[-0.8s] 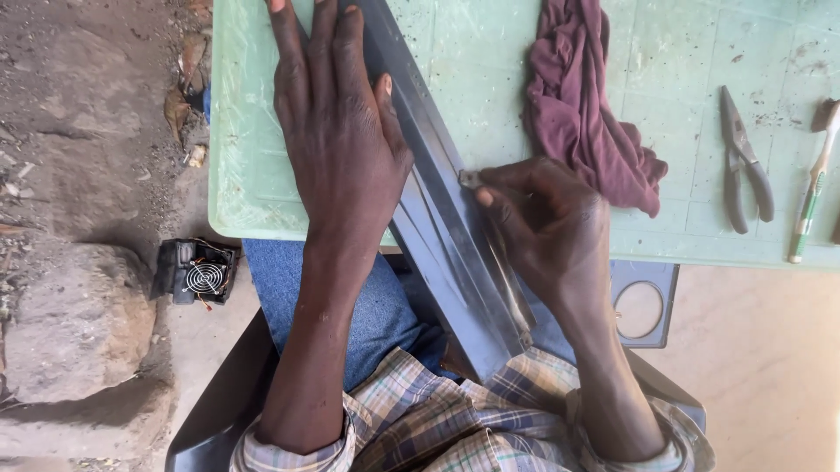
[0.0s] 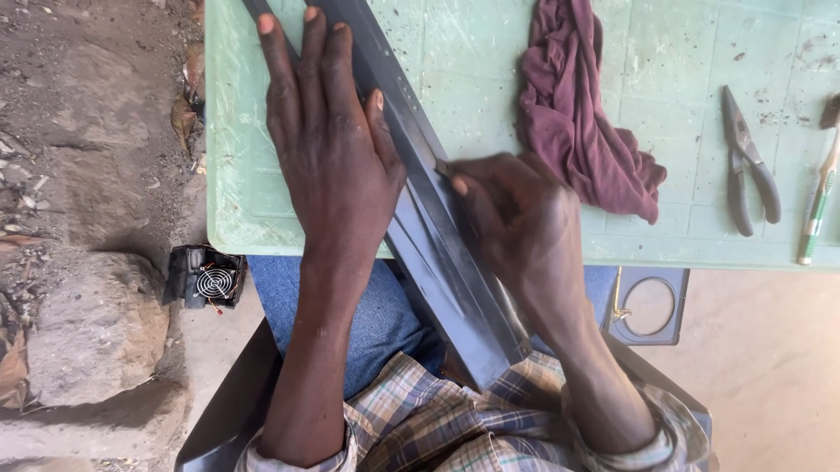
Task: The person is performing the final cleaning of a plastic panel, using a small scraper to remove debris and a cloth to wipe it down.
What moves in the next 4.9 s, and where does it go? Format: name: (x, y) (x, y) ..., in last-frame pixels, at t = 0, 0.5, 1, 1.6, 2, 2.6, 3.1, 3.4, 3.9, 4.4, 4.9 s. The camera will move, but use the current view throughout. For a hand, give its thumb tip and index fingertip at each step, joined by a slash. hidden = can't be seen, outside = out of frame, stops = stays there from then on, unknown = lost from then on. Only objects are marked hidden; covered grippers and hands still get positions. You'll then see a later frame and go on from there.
small metal scraper blade: (444, 168) (441, 159) (420, 121) (424, 123) (417, 114) (389, 63) (386, 54) (385, 54) (369, 29) (371, 36) (353, 4)
right hand: (455, 180)/(453, 168) (452, 171)/(453, 164) (438, 121)/(435, 135) (436, 124)/(434, 131) (430, 116)/(434, 127) (404, 66)/(404, 69) (402, 56)/(400, 60) (401, 53)/(397, 59) (390, 28)/(383, 37) (393, 32)/(381, 30) (381, 6)/(372, 7)

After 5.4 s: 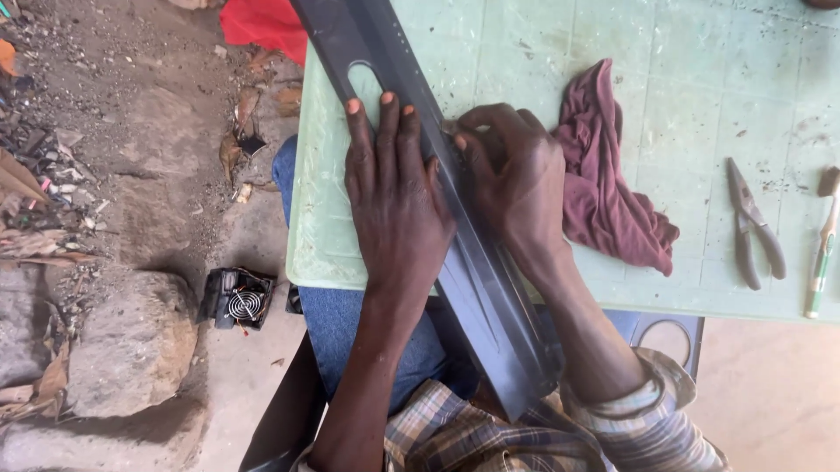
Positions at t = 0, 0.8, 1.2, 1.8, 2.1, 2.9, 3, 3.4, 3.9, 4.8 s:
small metal scraper blade: (449, 127) (438, 116) (442, 113) (438, 126) (446, 142) (428, 120) (415, 95) (402, 71) (395, 58) (361, 0)
right hand: (463, 133)/(464, 128) (460, 123)/(456, 120) (461, 121)/(454, 121) (458, 130)/(452, 128) (461, 146)/(454, 141) (441, 121)/(440, 127) (429, 101)/(430, 109) (412, 72)/(415, 79) (404, 53)/(403, 56) (374, 1)/(378, 7)

